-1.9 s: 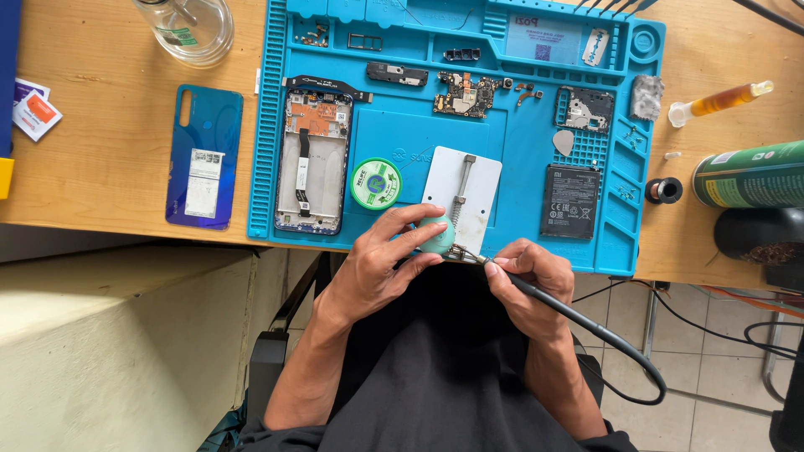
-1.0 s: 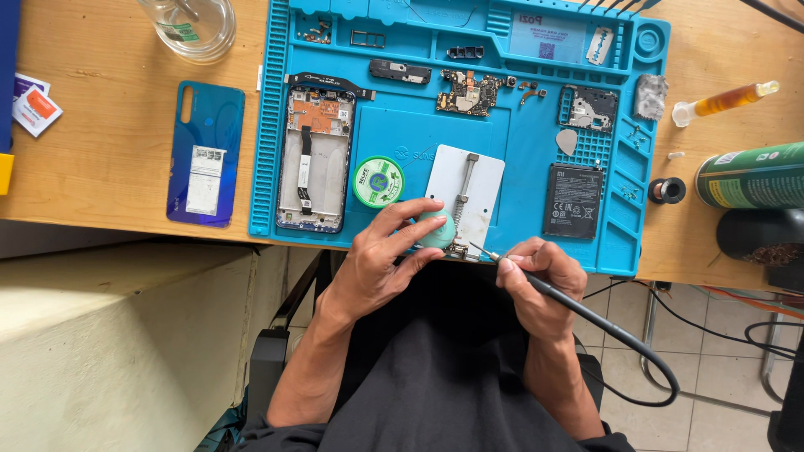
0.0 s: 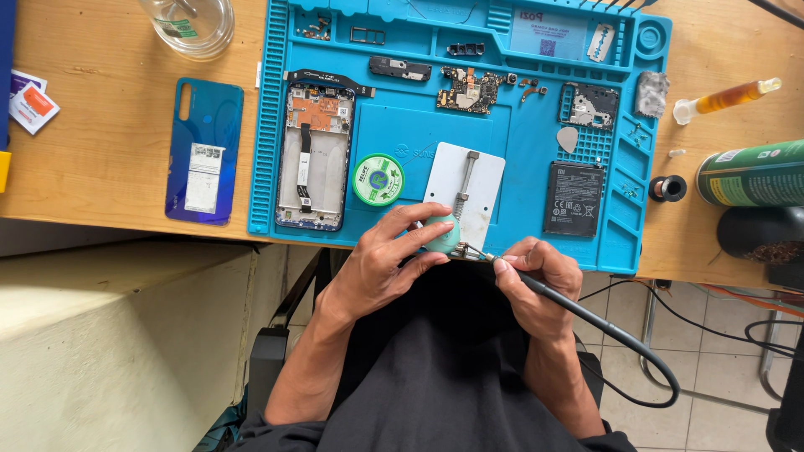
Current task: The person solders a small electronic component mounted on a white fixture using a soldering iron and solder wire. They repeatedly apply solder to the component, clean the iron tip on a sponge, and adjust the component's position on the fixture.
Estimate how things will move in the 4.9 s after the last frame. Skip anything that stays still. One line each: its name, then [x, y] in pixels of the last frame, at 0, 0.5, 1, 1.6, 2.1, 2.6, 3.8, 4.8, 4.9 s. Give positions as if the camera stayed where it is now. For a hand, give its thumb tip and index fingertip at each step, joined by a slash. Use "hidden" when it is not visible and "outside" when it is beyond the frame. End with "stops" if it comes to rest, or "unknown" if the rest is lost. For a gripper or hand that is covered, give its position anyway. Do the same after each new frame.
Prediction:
black soldering iron: [538, 288] [539, 288] [545, 286] [538, 287] [546, 287] [537, 287] [722, 294] outside outside
small teal solder wick spool: [440, 234] [444, 234] [442, 233] [446, 233] [440, 228] [444, 232] [421, 237] [717, 248] [719, 249]
left hand: [449, 254]/[456, 223] [452, 253]/[460, 225] [450, 254]/[457, 222] [453, 252]/[461, 223] [447, 248]/[452, 218] [452, 250]/[460, 221] [430, 251]/[415, 224] [713, 265]/[719, 249] [719, 274]/[734, 252]
right hand: [496, 258]/[513, 272] [500, 257]/[516, 274] [504, 257]/[516, 270] [499, 259]/[514, 273] [504, 255]/[518, 271] [498, 258]/[513, 273] [710, 295]/[714, 277] outside outside

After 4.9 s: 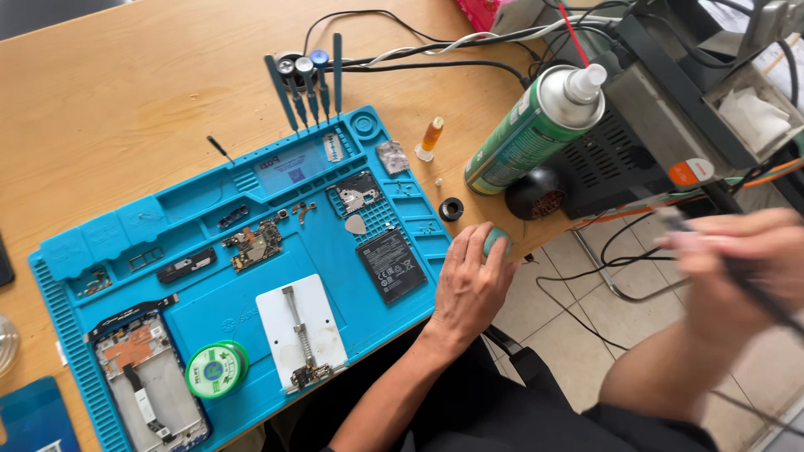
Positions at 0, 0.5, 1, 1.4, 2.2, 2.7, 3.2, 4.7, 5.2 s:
black soldering iron: [722, 264] [575, 269] [608, 247] [611, 268] [611, 243] [576, 263] [611, 248] hidden hidden
left hand: [512, 258]/[503, 241] [528, 232]/[556, 173] [525, 228]/[558, 173] [526, 230]/[558, 175] [524, 231]/[558, 177] [533, 232]/[556, 177] [533, 233]/[558, 178] [528, 225]/[552, 177] [538, 279]/[564, 263]
right hand: [694, 229]/[698, 245] [545, 229]/[560, 237] [580, 211]/[585, 228] [580, 226]/[589, 238] [582, 209]/[588, 226] [549, 210]/[559, 223] [572, 209]/[575, 223] unknown

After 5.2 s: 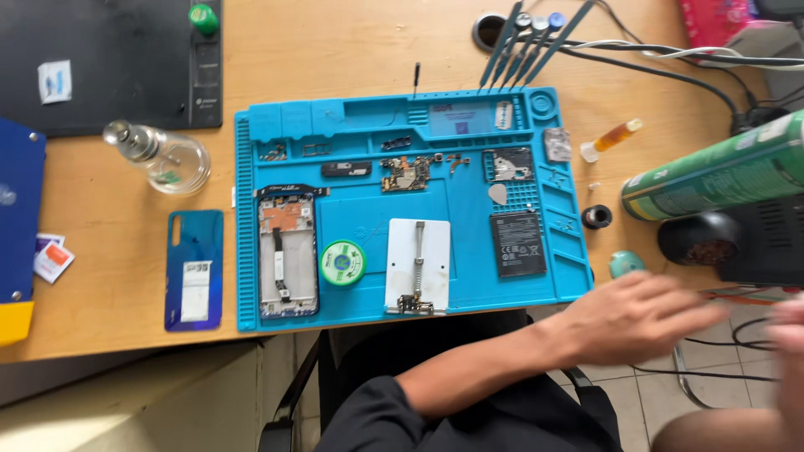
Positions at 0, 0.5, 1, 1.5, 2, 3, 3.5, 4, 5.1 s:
white spring clamp fixture: [418, 265] [418, 265] [419, 267] [417, 269] [437, 269] stops
small dark circuit board: [415, 304] [415, 304] [415, 304] [415, 304] [405, 281] stops
left hand: [676, 317]/[721, 312] [422, 327]/[385, 294] [457, 311]/[397, 290] [456, 312]/[389, 298] [426, 319]/[373, 289] [419, 311]/[383, 267] [420, 310]/[383, 268] [421, 310]/[384, 268] [412, 294]/[412, 250]
right hand: [782, 326]/[770, 322] [430, 267]/[428, 252] [416, 266]/[425, 258] [415, 268]/[422, 258] [441, 271]/[454, 269] [445, 271]/[451, 263] [445, 276]/[448, 261] [459, 270]/[444, 260] [460, 270]/[453, 258]

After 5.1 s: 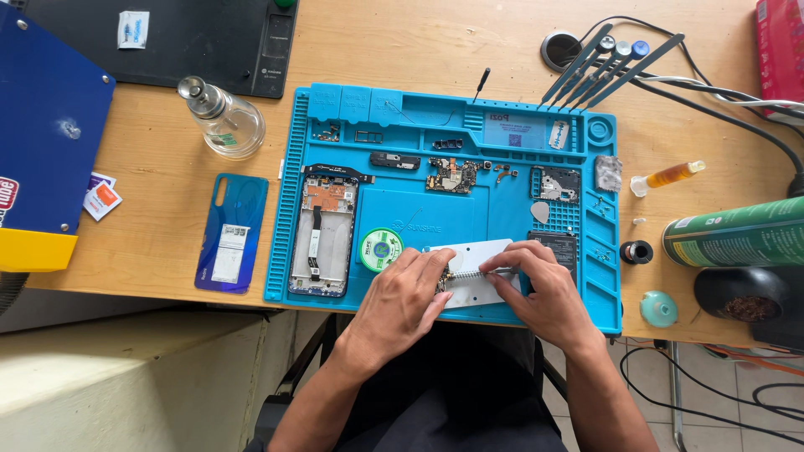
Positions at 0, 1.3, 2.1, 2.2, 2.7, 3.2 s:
white spring clamp fixture: [474, 274] [471, 272] [477, 275] [478, 275] [490, 275] [524, 302]
small dark circuit board: [443, 275] [479, 274] [466, 216] [481, 221] [496, 221] [496, 221]
left hand: [445, 294]/[453, 251] [473, 284]/[464, 262] [450, 208]/[460, 212] [464, 212]/[472, 216] [485, 316]/[489, 249] [524, 371]/[509, 279]
right hand: [493, 279]/[489, 266] [503, 275]/[496, 268] [498, 284]/[503, 252] [494, 283]/[493, 265] [503, 280]/[498, 275] [556, 295]/[586, 235]

